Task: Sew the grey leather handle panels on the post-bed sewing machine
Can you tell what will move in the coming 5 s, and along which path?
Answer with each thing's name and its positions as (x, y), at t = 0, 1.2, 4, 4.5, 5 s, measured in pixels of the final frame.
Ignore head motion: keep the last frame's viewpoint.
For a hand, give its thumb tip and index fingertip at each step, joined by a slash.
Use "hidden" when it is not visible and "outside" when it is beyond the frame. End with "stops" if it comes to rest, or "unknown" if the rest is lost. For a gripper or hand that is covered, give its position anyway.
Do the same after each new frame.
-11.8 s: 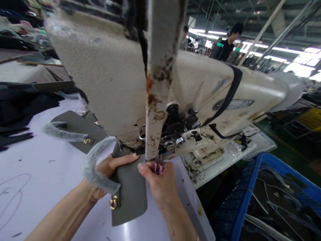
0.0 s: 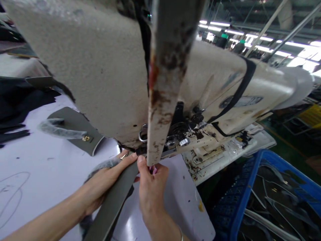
grey leather panel with wrapped handle: (113, 197) (145, 200) (89, 154) stops
grey leather panel with wrapped handle: hidden hidden outside (80, 186) (96, 160)
pink thread snips: (153, 169) (164, 162) (138, 221) (165, 187) (157, 183)
left hand: (131, 155)/(131, 155) (142, 154)/(140, 150) outside unknown
right hand: (142, 157)/(136, 171) (147, 160)/(153, 174) outside/(111, 229) (149, 178)/(142, 178) (139, 176)/(152, 194)

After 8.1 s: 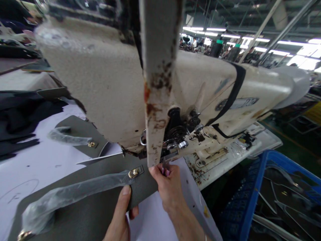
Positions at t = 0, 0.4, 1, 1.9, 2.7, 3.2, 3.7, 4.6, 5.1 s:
grey leather panel with wrapped handle: (95, 161) (95, 161) (85, 155) (91, 160) (92, 158) (68, 102) (77, 114) stops
grey leather panel with wrapped handle: (83, 204) (116, 186) (104, 192) (104, 192) (104, 192) (104, 192) (120, 189) stops
pink thread snips: (165, 171) (171, 172) (118, 185) (123, 174) (119, 170) (116, 205) (168, 178) (174, 168) (176, 168)
left hand: (128, 184)/(134, 211) (127, 192)/(131, 193) (87, 158)/(89, 152) (84, 166)/(87, 160) (80, 168)/(80, 167) (85, 115)/(91, 100) (166, 217)/(167, 220) (146, 188)/(150, 201) (150, 187)/(155, 195)
right hand: (151, 165)/(162, 179) (158, 165)/(161, 179) (125, 163)/(104, 172) (131, 159)/(114, 162) (128, 156)/(115, 159) (113, 197)/(100, 208) (155, 172)/(157, 185) (153, 183)/(154, 173) (156, 183)/(157, 173)

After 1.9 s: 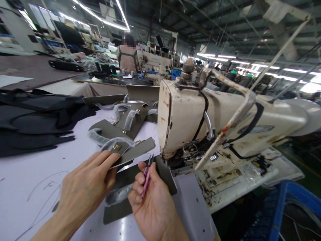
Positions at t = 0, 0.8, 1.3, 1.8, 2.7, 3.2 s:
grey leather panel with wrapped handle: (123, 159) (120, 158) (118, 111) (120, 121) stops
grey leather panel with wrapped handle: (128, 191) (128, 191) (128, 191) (139, 191) stops
pink thread snips: (147, 177) (144, 172) (145, 203) (185, 188) (192, 180) (193, 180)
left hand: (116, 164)/(118, 159) (113, 166)/(111, 165) (129, 123)/(133, 111) (179, 231)/(178, 237) (160, 196)/(162, 212) (167, 195)/(169, 205)
right hand: (153, 164)/(142, 165) (151, 161)/(143, 162) (146, 193)/(130, 204) (175, 180)/(175, 194) (173, 190)/(172, 181) (175, 191)/(175, 182)

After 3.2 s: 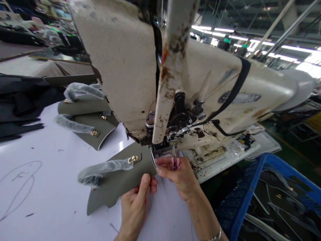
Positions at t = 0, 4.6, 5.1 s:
grey leather panel with wrapped handle: (120, 175) (89, 168) (96, 172)
pink thread snips: (175, 159) (155, 163) (153, 163)
right hand: (155, 171)/(156, 163) (144, 148)/(134, 157) (145, 149)/(134, 161)

